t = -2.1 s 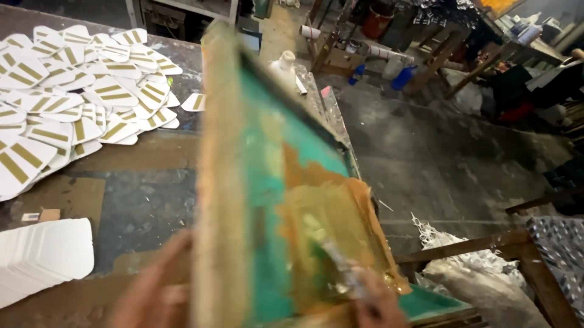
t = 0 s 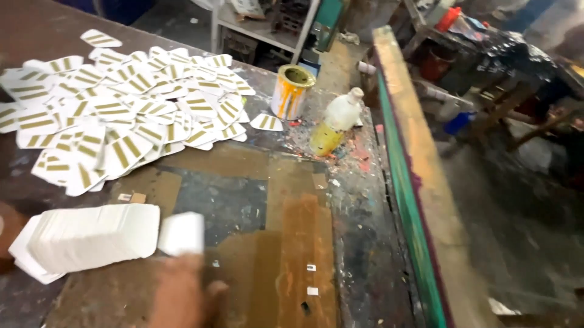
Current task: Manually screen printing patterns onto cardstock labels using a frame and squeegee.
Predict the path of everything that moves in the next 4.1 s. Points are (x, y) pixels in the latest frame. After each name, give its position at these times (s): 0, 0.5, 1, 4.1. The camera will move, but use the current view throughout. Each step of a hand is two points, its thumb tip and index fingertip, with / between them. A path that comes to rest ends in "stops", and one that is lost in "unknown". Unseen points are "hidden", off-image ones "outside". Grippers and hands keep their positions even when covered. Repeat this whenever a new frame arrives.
wooden screen printing frame with green mesh: hidden hidden (341, 218) (378, 221)
small squeegee: hidden hidden (392, 283) (451, 306)
white cardstock label: (182, 234) (286, 252) hidden hidden
left hand: (221, 283)/(200, 251) (312, 311)/(300, 261) (257, 287)/(256, 245) (315, 326)/(304, 274)

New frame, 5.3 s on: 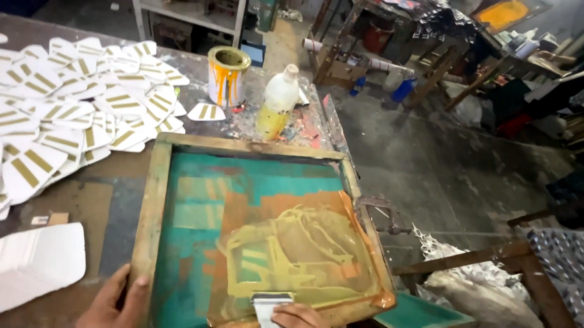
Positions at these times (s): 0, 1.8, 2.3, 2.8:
white cardstock label: hidden (127, 254) (246, 252) hidden
left hand: (138, 282)/(135, 266) (183, 295)/(151, 269) (276, 303)/(261, 258) (188, 301)/(191, 253)

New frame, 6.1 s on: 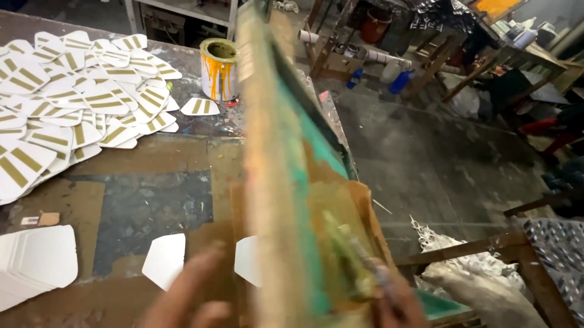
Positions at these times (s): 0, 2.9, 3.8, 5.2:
wooden screen printing frame with green mesh: (306, 196) (315, 189) (257, 218) hidden
small squeegee: (363, 257) (396, 275) (249, 269) hidden
white cardstock label: (165, 261) (246, 260) hidden hidden
left hand: (224, 310)/(217, 257) (255, 319)/(243, 273) (156, 284)/(124, 260) (145, 292)/(103, 263)
right hand: (364, 293)/(367, 272) (395, 296)/(398, 270) (269, 291)/(251, 276) unknown

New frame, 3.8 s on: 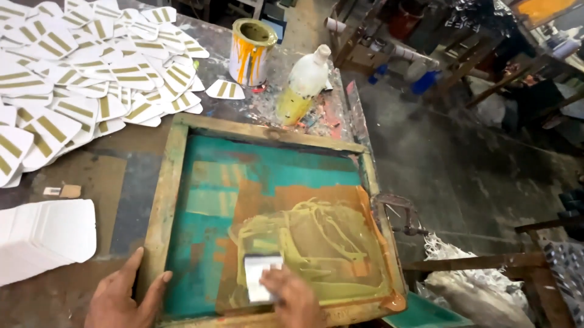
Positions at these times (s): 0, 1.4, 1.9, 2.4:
wooden screen printing frame with green mesh: (274, 223) hidden hidden (361, 194)
small squeegee: (263, 277) hidden hidden (430, 290)
white cardstock label: hidden (85, 247) (244, 251) (265, 263)
left hand: (167, 282)/(137, 255) (157, 292)/(118, 259) (270, 307)/(258, 259) outside/(276, 288)

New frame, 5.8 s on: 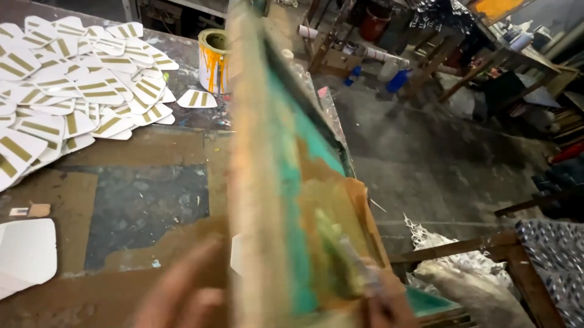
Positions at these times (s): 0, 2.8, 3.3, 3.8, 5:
wooden screen printing frame with green mesh: (297, 191) hidden hidden hidden (235, 219)
small squeegee: (351, 255) hidden hidden hidden (354, 267)
white cardstock label: hidden (213, 241) (212, 254) (248, 253) hidden
left hand: (198, 286)/(198, 247) (234, 272)/(224, 237) (213, 282)/(206, 252) (261, 306)/(263, 276) (105, 271)/(124, 246)

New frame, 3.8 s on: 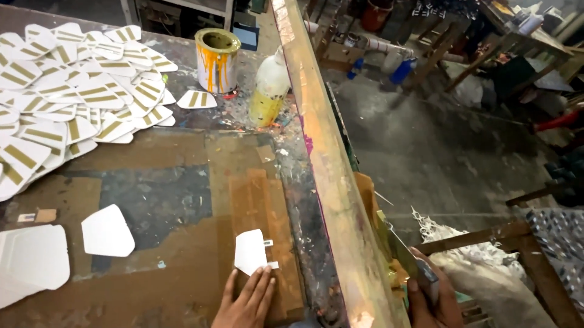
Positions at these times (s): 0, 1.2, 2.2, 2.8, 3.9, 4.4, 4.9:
wooden screen printing frame with green mesh: hidden (238, 219) (246, 223) (245, 221) hidden hidden (290, 187)
small squeegee: hidden (357, 264) (256, 281) (250, 294) hidden hidden (356, 256)
white cardstock label: (251, 252) hidden hidden hidden (49, 146) hidden hidden
white cardstock label: (107, 231) (107, 231) (107, 231) (107, 231) (99, 231) (232, 241) (237, 245)
left hand: (265, 305)/(267, 275) (110, 274)/(129, 249) (149, 287)/(115, 263) (145, 284)/(114, 263) (135, 252)/(103, 237) (267, 292)/(247, 247) (221, 286)/(215, 241)

